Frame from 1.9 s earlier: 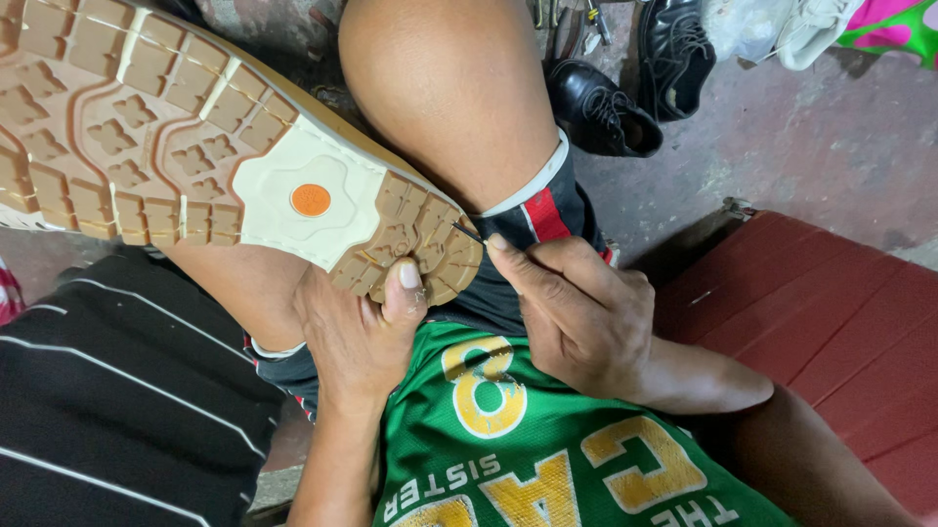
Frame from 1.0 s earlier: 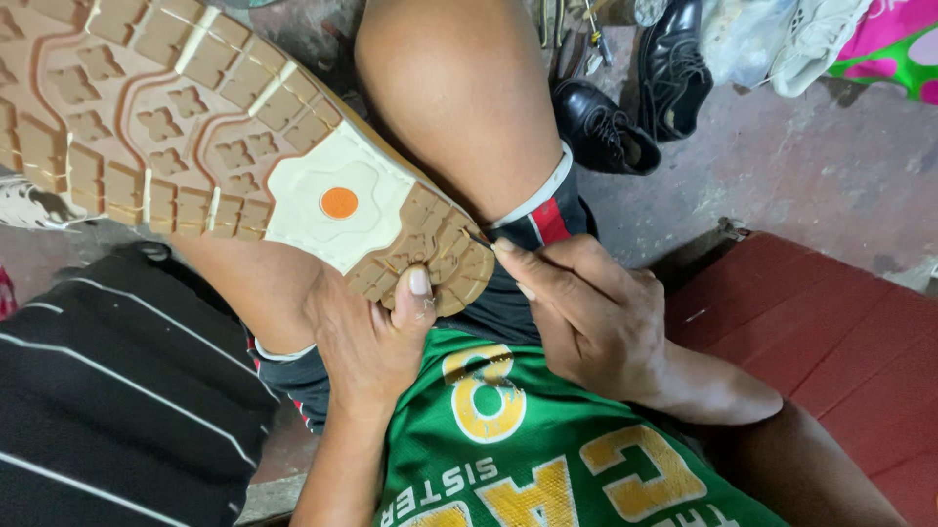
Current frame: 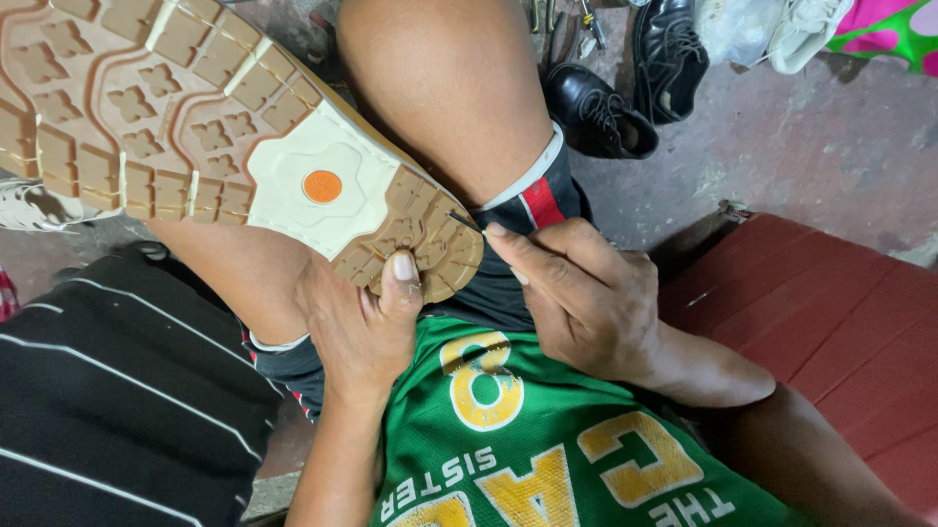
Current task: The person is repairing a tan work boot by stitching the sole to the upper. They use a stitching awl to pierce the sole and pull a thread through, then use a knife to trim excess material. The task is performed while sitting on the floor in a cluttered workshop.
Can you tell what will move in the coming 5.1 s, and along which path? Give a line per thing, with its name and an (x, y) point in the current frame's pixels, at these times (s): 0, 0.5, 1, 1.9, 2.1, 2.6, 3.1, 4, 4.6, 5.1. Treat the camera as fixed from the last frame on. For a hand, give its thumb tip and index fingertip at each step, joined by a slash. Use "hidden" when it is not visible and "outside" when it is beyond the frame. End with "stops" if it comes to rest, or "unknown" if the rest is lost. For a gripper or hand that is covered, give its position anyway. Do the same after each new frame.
tan work boot: (234, 132) (232, 133) (228, 146) (225, 136) (230, 133) (227, 130) (223, 139) (220, 145) (215, 149) (210, 126)
wooden-handled stitching awl: (481, 230) (476, 226) (473, 226) (464, 218) (466, 219) (462, 217) (456, 213) (439, 208) (405, 194) (524, 198)
left hand: (408, 251)/(386, 214) (413, 252)/(389, 222) (420, 258)/(400, 225) (413, 253)/(400, 229) (412, 252)/(389, 215) (413, 251)/(389, 216) (419, 255)/(396, 223) (422, 261)/(394, 221) (423, 262)/(370, 220) (395, 270)/(352, 221)
right hand: (528, 264)/(500, 234) (527, 261)/(495, 230) (511, 258)/(488, 228) (508, 255)/(481, 221) (510, 256)/(487, 222) (507, 252)/(480, 219) (506, 248)/(473, 212) (491, 248)/(455, 209) (478, 229)/(436, 198) (522, 224)/(513, 182)

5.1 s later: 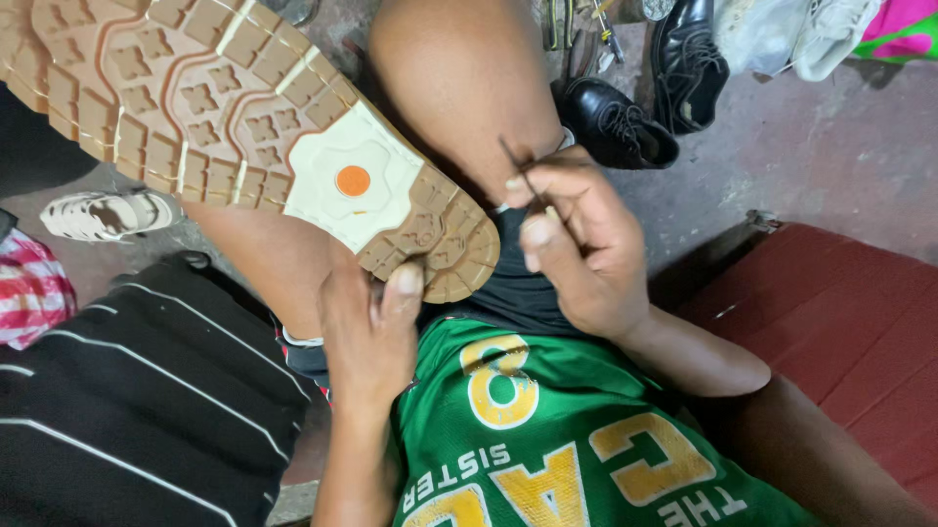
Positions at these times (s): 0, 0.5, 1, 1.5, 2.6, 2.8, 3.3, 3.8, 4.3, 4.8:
tan work boot: (256, 129) (282, 129) (314, 180) (405, 236) (462, 346) (457, 330) (429, 302) (406, 255) (379, 245) (384, 247)
wooden-handled stitching awl: (536, 198) (537, 226) (561, 211) (644, 120) (303, 216) (314, 177) (432, 51) (526, 265) (497, 257) (466, 240)
left hand: (415, 262)/(376, 219) (374, 293)/(377, 174) (402, 286)/(423, 156) (506, 265)/(356, 169) (354, 313)/(325, 160) (291, 301)/(325, 165) (314, 268)/(365, 154) (226, 196)/(316, 135) (188, 202)/(262, 133) (207, 217)/(287, 145)
right hand: (534, 222)/(526, 184) (495, 262)/(521, 207) (519, 253)/(545, 192) (586, 161)/(577, 119) (328, 292)/(277, 245) (313, 232)/(283, 208) (452, 51)/(393, 54) (531, 270)/(515, 236) (506, 270)/(494, 239) (506, 271)/(473, 240)

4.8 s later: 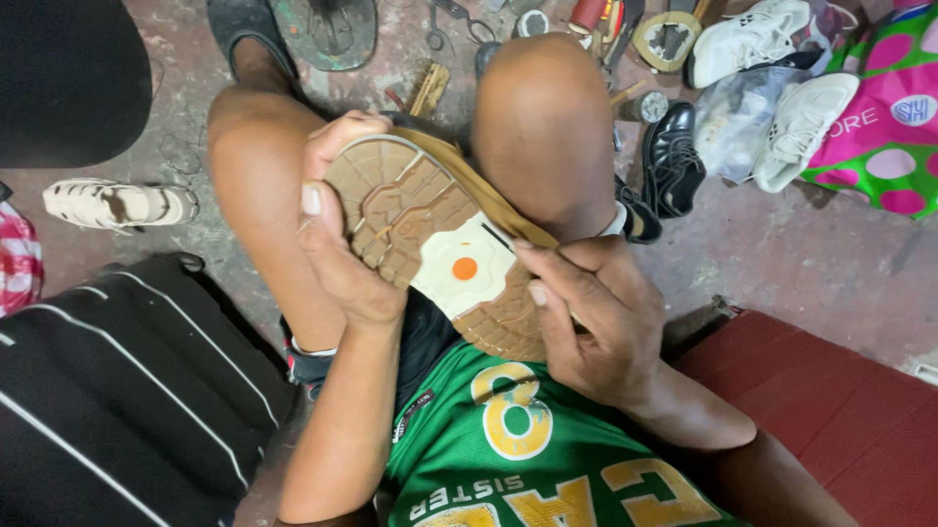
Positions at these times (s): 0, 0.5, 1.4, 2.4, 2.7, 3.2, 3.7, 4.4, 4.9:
wooden-handled stitching awl: (516, 250) (506, 244) (506, 239) (505, 241) (511, 237) (510, 234) (511, 231) (500, 222) (501, 216)
left hand: (311, 194)/(380, 149) (308, 195)/(376, 147) (301, 190)/(373, 141) (395, 230)/(377, 138) (441, 244)/(386, 137) (443, 240)/(390, 137) stops
right hand: (544, 282)/(527, 249) (534, 272)/(520, 239) (545, 276)/(520, 235) (541, 273)/(520, 234) (542, 276)/(527, 234) (544, 268)/(527, 227) (546, 266)/(528, 220) (541, 263)/(517, 220) (536, 252)/(520, 211)

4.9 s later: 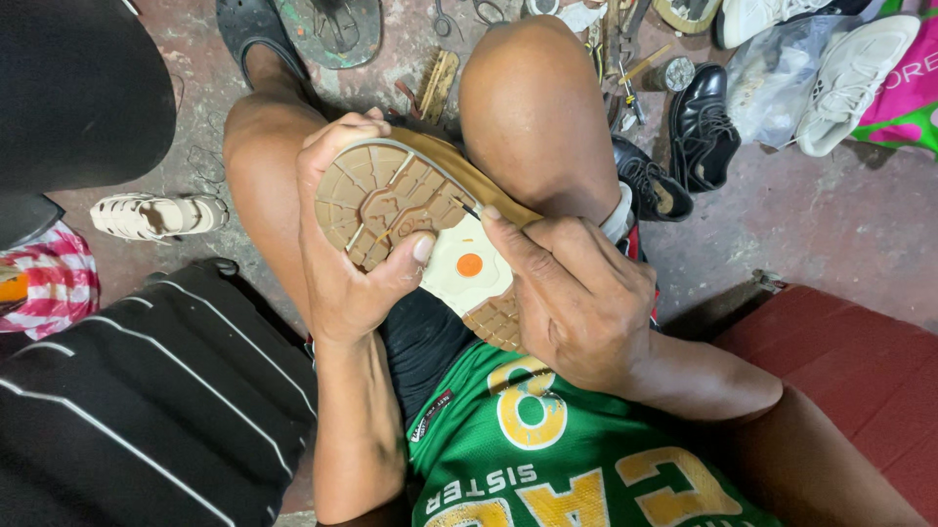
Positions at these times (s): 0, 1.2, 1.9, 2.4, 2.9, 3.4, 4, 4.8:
wooden-handled stitching awl: (481, 217) (468, 214) (465, 209) (471, 211) (465, 211) (461, 207) (452, 207) (442, 198)
right hand: (522, 251)/(497, 212) (511, 251)/(481, 216) (517, 242)/(479, 207) (537, 243)/(489, 205) (511, 246)/(481, 211) (512, 245)/(477, 205) (510, 251)/(467, 205) (505, 238)/(455, 197)

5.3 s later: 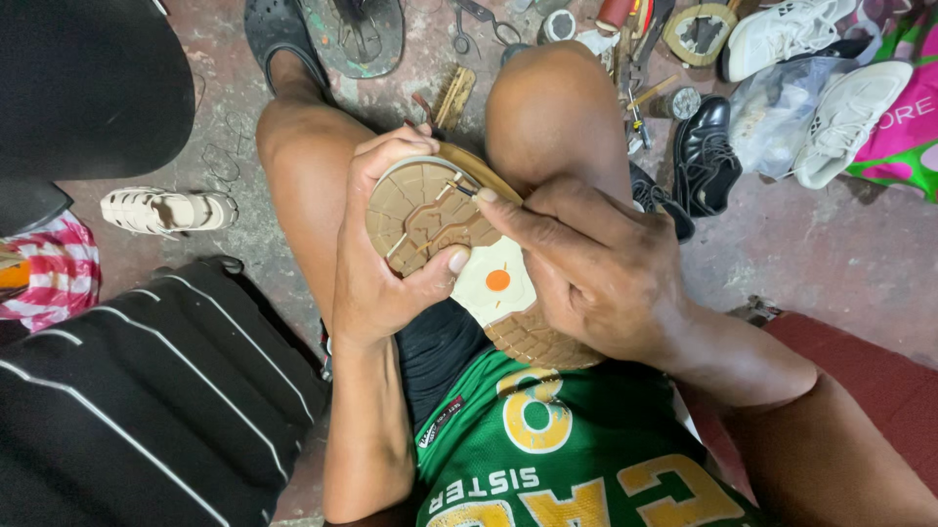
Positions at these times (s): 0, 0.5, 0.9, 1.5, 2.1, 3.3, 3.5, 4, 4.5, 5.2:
tan work boot: (481, 256) (484, 259) (491, 265) (489, 260) (524, 270) (507, 268) (491, 246) (477, 211) (447, 183) (436, 156)
wooden-handled stitching awl: (476, 195) (468, 184) (479, 186) (641, 156) (475, 203) (835, 67) outside outside outside outside
left hand: (468, 254)/(416, 162) (468, 253)/(415, 158) (463, 257)/(422, 158) (440, 247)/(406, 155) (480, 266)/(419, 169) (447, 238)/(420, 140) (428, 230)/(412, 141) (428, 10)/outside outside outside
right hand: (534, 235)/(491, 193) (533, 223)/(487, 188) (548, 209)/(505, 181) (641, 175)/(624, 131) (504, 245)/(543, 200) (725, 76)/(704, 111) (672, 81)/(649, 84) (592, 56)/(588, 45) (577, 31)/(576, 22) (633, 24)/(665, 5)

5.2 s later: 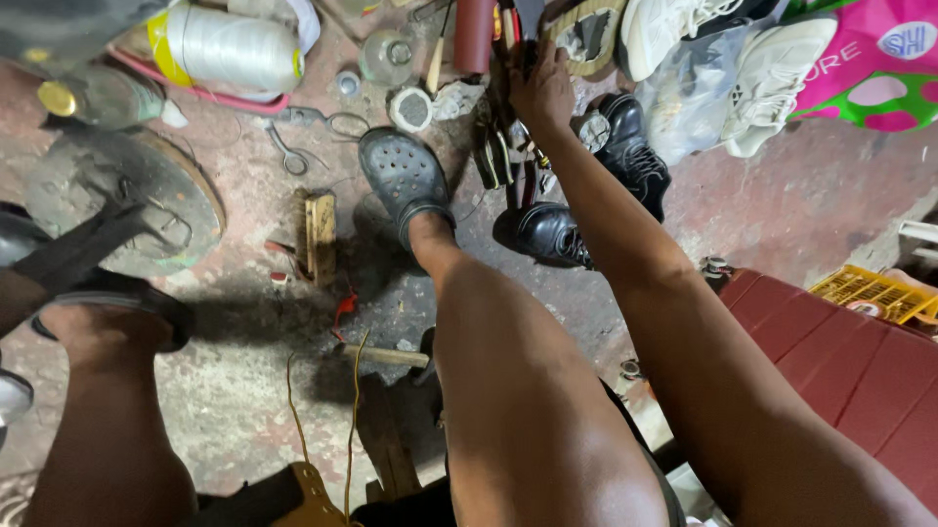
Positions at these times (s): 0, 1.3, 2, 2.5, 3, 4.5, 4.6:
tan work boot: (278, 502) outside outside outside outside outside outside
long knife with dark wooden handle: (529, 37) outside outside outside outside outside outside
left hand: (149, 298)/(120, 238) outside/(320, 487) outside outside outside outside outside
right hand: (514, 61)/(547, 29) outside outside outside outside outside outside

